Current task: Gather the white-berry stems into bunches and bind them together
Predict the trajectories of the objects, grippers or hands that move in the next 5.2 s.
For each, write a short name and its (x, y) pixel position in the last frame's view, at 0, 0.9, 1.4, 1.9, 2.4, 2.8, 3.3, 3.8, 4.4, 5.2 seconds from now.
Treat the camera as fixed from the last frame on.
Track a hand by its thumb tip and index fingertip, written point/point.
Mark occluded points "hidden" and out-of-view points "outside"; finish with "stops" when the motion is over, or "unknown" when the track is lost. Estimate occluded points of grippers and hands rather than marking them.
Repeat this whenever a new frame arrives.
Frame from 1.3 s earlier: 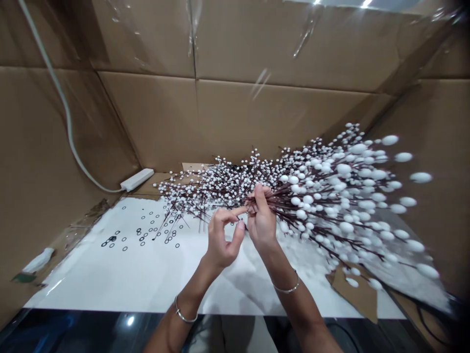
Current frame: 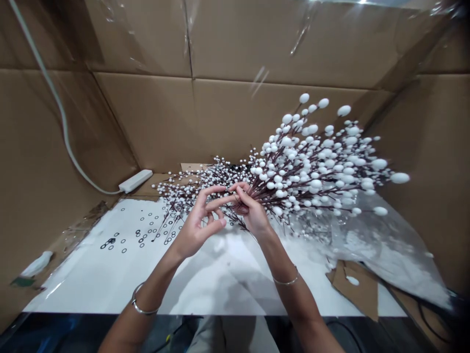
large bunch of white-berry stems: (308, 167) (300, 183) (296, 200) (294, 199) (287, 196) (294, 195) (326, 182) (319, 178) (305, 173) (248, 155)
left hand: (226, 220)/(224, 192) (229, 210)/(231, 193) (236, 212)/(247, 194) (253, 209)/(254, 192) (255, 212)/(251, 198) (250, 212)/(252, 197) (234, 207)/(241, 192) (226, 217)/(228, 209) (225, 219)/(227, 216) (224, 215)/(229, 218)
right hand: (239, 186)/(234, 192) (243, 185)/(226, 184) (255, 182)/(237, 185) (261, 184)/(245, 182) (263, 184)/(246, 183) (265, 183)/(244, 179) (251, 186)/(232, 180) (235, 193)/(214, 189) (219, 203)/(211, 199) (215, 200)/(203, 209)

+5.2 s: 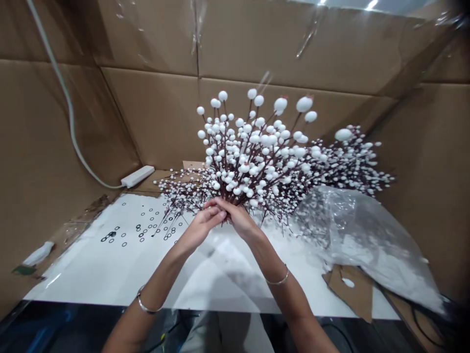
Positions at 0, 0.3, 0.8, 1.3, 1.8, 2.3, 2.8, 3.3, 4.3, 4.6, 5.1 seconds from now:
large bunch of white-berry stems: (251, 155) (241, 155) (231, 164) (215, 160) (187, 173) (181, 184) (218, 152) (264, 171) (272, 142) (250, 146) (224, 137)
left hand: (226, 212)/(230, 216) (200, 208)/(204, 211) (167, 224)/(169, 226) (166, 238)/(169, 240) (162, 251)/(166, 252) (160, 254)/(166, 255) (154, 240)/(153, 231) (168, 220)/(169, 217) (134, 213)/(137, 212) (181, 206)/(185, 206) (214, 180)/(210, 178)
right hand: (217, 197)/(205, 206) (215, 198)/(216, 213) (207, 207)/(222, 210) (207, 208)/(215, 202) (200, 207)/(204, 199) (197, 213)/(200, 219) (220, 195)/(220, 200) (254, 195)/(254, 202) (258, 185)/(253, 182) (237, 191)/(233, 190) (213, 191)/(210, 193)

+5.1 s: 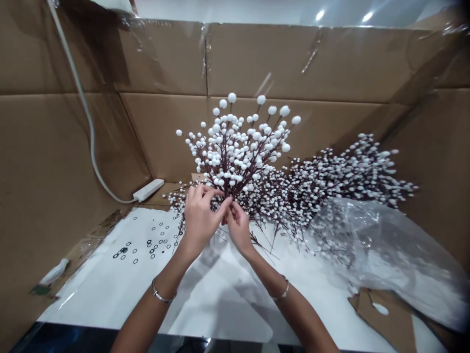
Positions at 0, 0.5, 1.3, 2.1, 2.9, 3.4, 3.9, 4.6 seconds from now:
large bunch of white-berry stems: (234, 152) (244, 147) (243, 146) (242, 178) stops
left hand: (228, 197)/(222, 195) (228, 193)/(229, 197) (234, 197)/(234, 193) (190, 231)/(194, 231) (122, 243)/(126, 243) unknown
right hand: (226, 207)/(222, 209) (231, 209)/(230, 203) (244, 196)/(238, 200) (242, 209)/(243, 208) (283, 202)/(278, 207) unknown

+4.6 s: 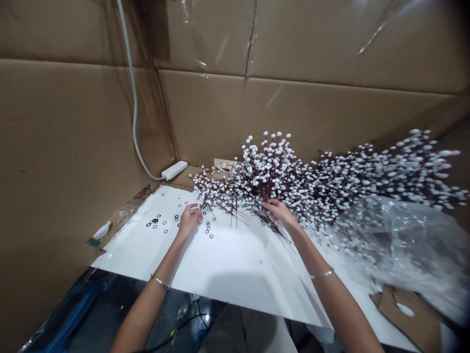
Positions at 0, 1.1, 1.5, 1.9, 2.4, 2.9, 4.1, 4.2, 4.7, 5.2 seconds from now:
large bunch of white-berry stems: (269, 168) (287, 133) (237, 147) (245, 146) (257, 144) (258, 148) (265, 151) (262, 150) (255, 149) (232, 150)
left hand: (201, 210)/(200, 207) (216, 201)/(214, 195) (257, 188)/(264, 194) (257, 186)/(262, 193) (262, 186)/(269, 191) (261, 188)/(264, 195) (251, 208)/(250, 208) (252, 210)/(250, 214) (249, 200)/(244, 203) (232, 196)/(232, 200)
right hand: (262, 203)/(264, 206) (280, 190)/(272, 192) (258, 211)/(248, 213) (264, 242)/(253, 210) (263, 245)/(270, 204) (262, 241)/(268, 209) (265, 218)/(253, 212) (263, 218)/(251, 213) (254, 215)/(243, 213) (237, 205)/(231, 206)

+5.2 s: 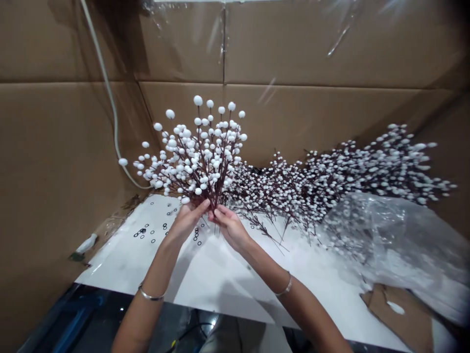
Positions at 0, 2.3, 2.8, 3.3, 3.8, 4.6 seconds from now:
large bunch of white-berry stems: (198, 159) (164, 167) (159, 168) (170, 172) stops
single white-berry stem: hidden hidden hidden (191, 136) (205, 147) (248, 142)
left hand: (210, 202)/(212, 206) (205, 179)/(200, 178) (196, 176)/(194, 174) (197, 144)/(193, 142) (219, 163)/(213, 162) (198, 198)/(196, 194)

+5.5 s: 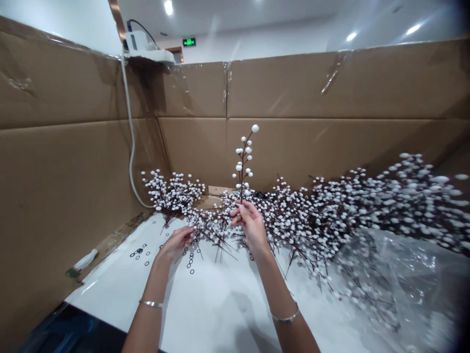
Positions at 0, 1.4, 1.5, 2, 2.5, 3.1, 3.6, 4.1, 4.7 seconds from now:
single white-berry stem: (243, 167) (232, 166) (238, 168) (246, 178) (242, 178) (235, 174) (255, 157) (265, 152) (273, 158)
single white-berry stem: hidden hidden hidden (221, 173) (234, 176) (229, 175) (249, 162) (258, 157) (267, 162)
single white-berry stem: hidden hidden hidden hidden hidden hidden hidden (191, 237) (157, 240)
right hand: (241, 205)/(237, 202) (238, 210)/(235, 208) (237, 211)/(234, 210) (236, 212)/(234, 213) (241, 211)/(237, 214) (238, 213)/(233, 218) (244, 216)/(242, 220) (255, 214)/(252, 218) (263, 211)/(258, 215)

